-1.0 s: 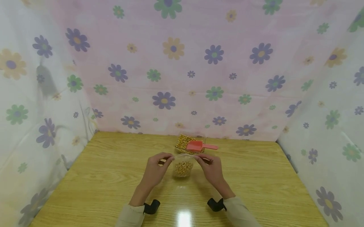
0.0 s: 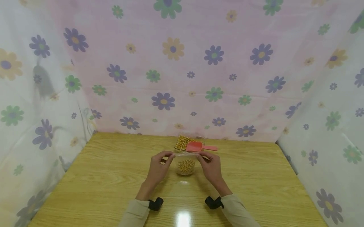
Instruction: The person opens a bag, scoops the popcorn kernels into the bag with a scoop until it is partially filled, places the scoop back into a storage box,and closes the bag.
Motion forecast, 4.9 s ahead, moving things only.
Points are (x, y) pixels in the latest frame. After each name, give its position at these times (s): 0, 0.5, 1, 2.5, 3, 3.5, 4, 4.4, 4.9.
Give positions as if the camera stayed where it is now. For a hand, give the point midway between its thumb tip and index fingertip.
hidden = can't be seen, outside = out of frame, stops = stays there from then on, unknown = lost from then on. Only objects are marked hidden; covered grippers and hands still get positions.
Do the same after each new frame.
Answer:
left hand: (172, 155) (174, 155) (175, 156) (178, 156) (179, 156) (180, 156) (182, 156) stops

